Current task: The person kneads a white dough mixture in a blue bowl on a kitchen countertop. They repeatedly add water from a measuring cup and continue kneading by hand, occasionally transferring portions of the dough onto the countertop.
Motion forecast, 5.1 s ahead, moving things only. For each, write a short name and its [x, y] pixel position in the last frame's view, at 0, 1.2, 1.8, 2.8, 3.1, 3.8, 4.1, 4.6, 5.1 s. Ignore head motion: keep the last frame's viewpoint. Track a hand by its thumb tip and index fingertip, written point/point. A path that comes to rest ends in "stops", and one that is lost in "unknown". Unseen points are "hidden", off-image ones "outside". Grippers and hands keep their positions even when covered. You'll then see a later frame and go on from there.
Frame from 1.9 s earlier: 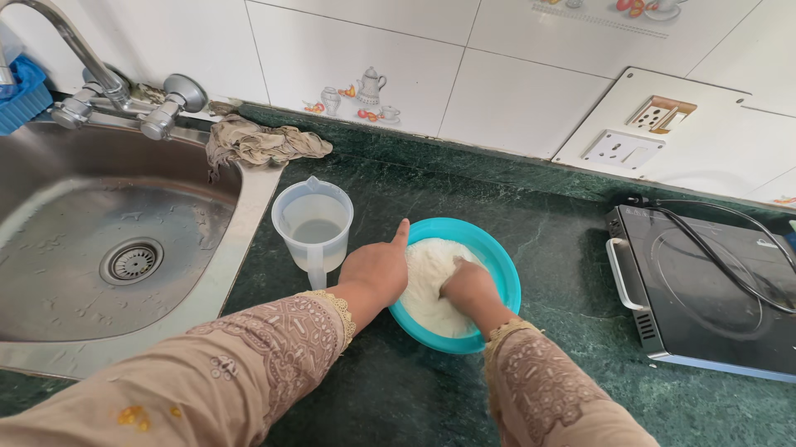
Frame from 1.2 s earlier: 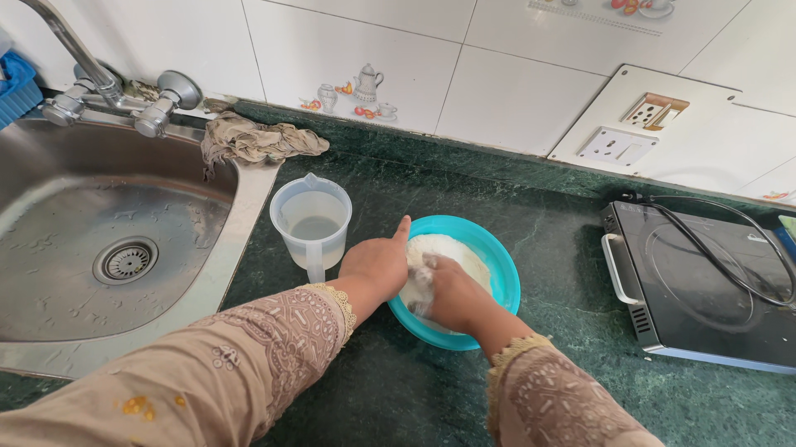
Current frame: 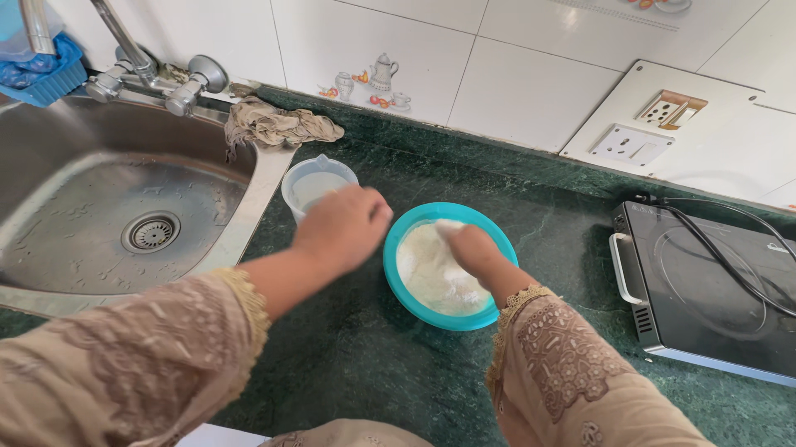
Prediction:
translucent plastic measuring cup: [318, 187] [338, 220] [389, 220] [355, 196] stops
left hand: [382, 206]/[378, 207] [315, 208]/[309, 194] [386, 190]/[385, 172] [342, 181]/[314, 156] [399, 239]/[388, 230] [390, 252]/[385, 231] [387, 248]/[387, 225] stops
right hand: [441, 253]/[457, 246] [459, 244]/[462, 242] [459, 253]/[459, 246] [453, 249]/[460, 252] [423, 287]/[430, 241] [450, 259]/[454, 256] [452, 291]/[480, 276] [447, 273]/[459, 264] [455, 273]/[470, 266]

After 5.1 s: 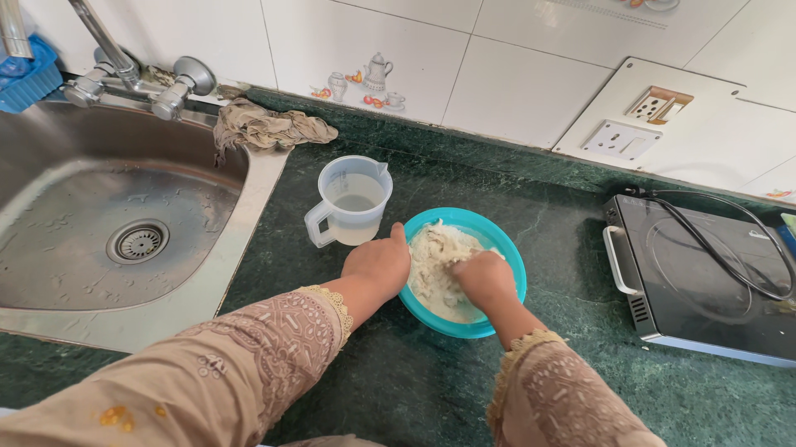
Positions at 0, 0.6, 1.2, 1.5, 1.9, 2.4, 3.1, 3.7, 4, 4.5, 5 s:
left hand: [391, 252]/[391, 228] [400, 245]/[396, 221] [395, 247]/[397, 222] [396, 247]/[399, 222] [398, 245]/[398, 222] [400, 244]/[396, 222] [398, 246]/[397, 221] [400, 240]/[400, 215] [399, 243]/[398, 220] [398, 251]/[405, 225] [402, 250]/[409, 225]
right hand: [456, 272]/[470, 265] [433, 287]/[428, 251] [438, 265]/[460, 251] [452, 298]/[471, 256] [433, 300]/[462, 246] [454, 265]/[459, 268] [487, 265]/[479, 259] [445, 304]/[426, 260] [446, 273]/[455, 255] [457, 280]/[460, 277] [466, 323]/[481, 290]

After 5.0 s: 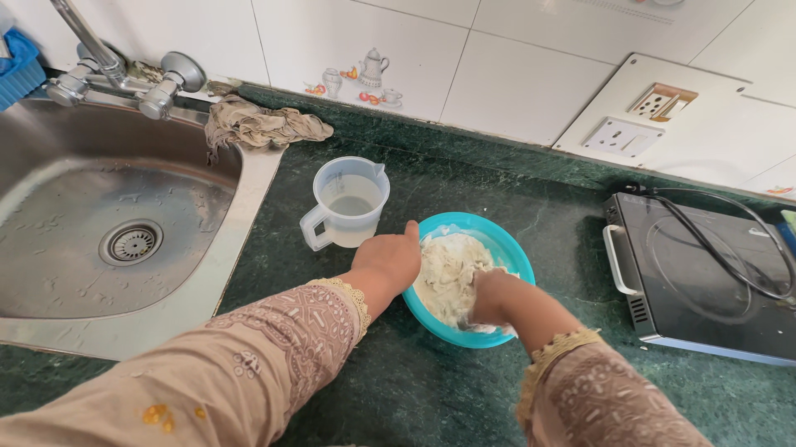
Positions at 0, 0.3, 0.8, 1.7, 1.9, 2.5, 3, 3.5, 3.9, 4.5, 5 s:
left hand: [398, 252]/[405, 226] [398, 254]/[406, 227] [399, 252]/[405, 225] [400, 253]/[405, 226] [403, 252]/[408, 224] [404, 251]/[410, 225] [405, 251]/[411, 225] [404, 249]/[408, 225] [403, 249]/[407, 223] [405, 249]/[407, 225] [414, 245]/[408, 224]
right hand: [464, 326]/[478, 291] [454, 309]/[467, 275] [444, 276]/[465, 285] [472, 259]/[478, 258] [485, 272]/[480, 269] [500, 218]/[488, 242] [478, 264]/[469, 234] [516, 321]/[512, 316] [451, 313]/[457, 260] [465, 276]/[471, 263] [471, 301]/[467, 285]

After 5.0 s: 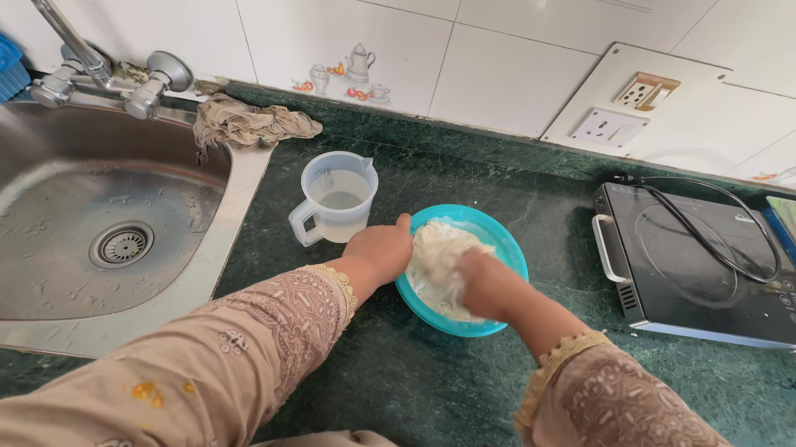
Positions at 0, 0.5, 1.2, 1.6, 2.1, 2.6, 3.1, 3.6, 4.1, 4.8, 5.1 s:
left hand: [405, 237]/[399, 217] [399, 240]/[397, 220] [395, 247]/[403, 221] [393, 249]/[402, 221] [393, 247]/[400, 221] [402, 250]/[403, 224] [403, 240]/[402, 218] [396, 246]/[401, 220] stops
right hand: [463, 292]/[459, 276] [439, 277]/[435, 252] [441, 257]/[464, 249] [449, 314]/[460, 256] [455, 280]/[466, 268] [475, 277]/[452, 256] [462, 273]/[434, 251] [444, 297]/[428, 256] [445, 279]/[457, 266] [459, 277]/[471, 252] [467, 311]/[474, 274]

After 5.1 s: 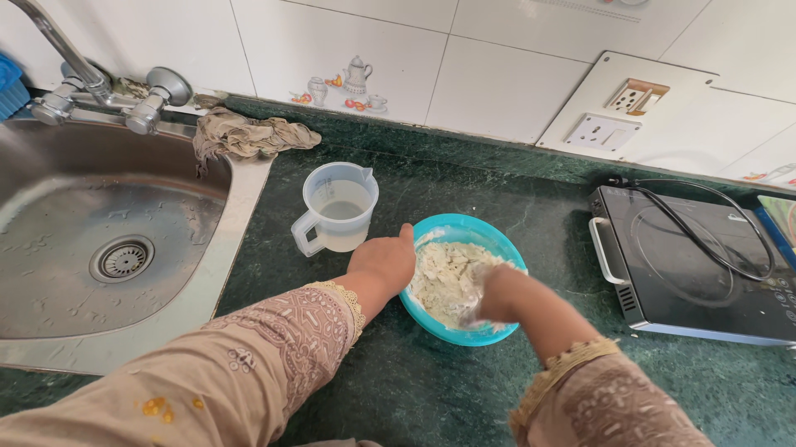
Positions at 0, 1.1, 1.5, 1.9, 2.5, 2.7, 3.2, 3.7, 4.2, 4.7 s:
translucent plastic measuring cup: [340, 206] [340, 206] [340, 206] [340, 206] [353, 219] [364, 216] [395, 217] [389, 235] [371, 221] [332, 211]
white flour dough: [453, 282] [453, 280] [452, 279] [451, 282] [451, 282] [451, 282] [451, 282] [451, 282] [449, 281] [442, 270]
left hand: [394, 254]/[402, 227] [396, 254]/[405, 229] [417, 241]/[402, 232] [329, 205]/[304, 188] [328, 223]/[325, 240] [334, 218]/[328, 235] [372, 210]/[352, 220] [390, 216]/[359, 224] [353, 199]/[335, 221] [309, 216]/[314, 236]
right hand: [470, 316]/[475, 279] [452, 262]/[468, 274] [490, 262]/[481, 251] [484, 249]/[484, 237] [476, 258]/[476, 247] [482, 256]/[478, 252] [478, 268]/[472, 265] [483, 275]/[473, 269] [468, 307]/[455, 291] [442, 317]/[444, 267]

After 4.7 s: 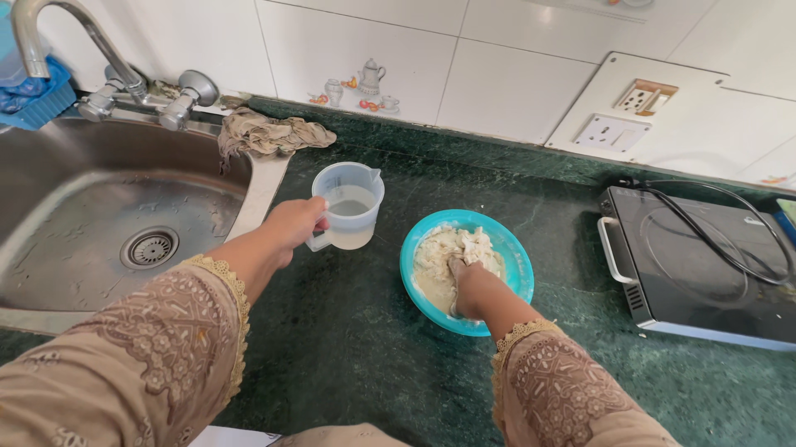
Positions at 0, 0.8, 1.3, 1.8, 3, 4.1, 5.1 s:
left hand: [325, 209]/[329, 228] [410, 239]/[405, 233] [406, 252]/[409, 225] [400, 255]/[404, 222] [401, 255]/[409, 221] [404, 251]/[416, 218] [407, 244]/[420, 215]
right hand: [451, 312]/[453, 263] [453, 274]/[464, 261] [457, 283]/[449, 248] [445, 290]/[425, 257] [441, 284]/[445, 283] [465, 272]/[465, 276] [441, 305]/[436, 288]

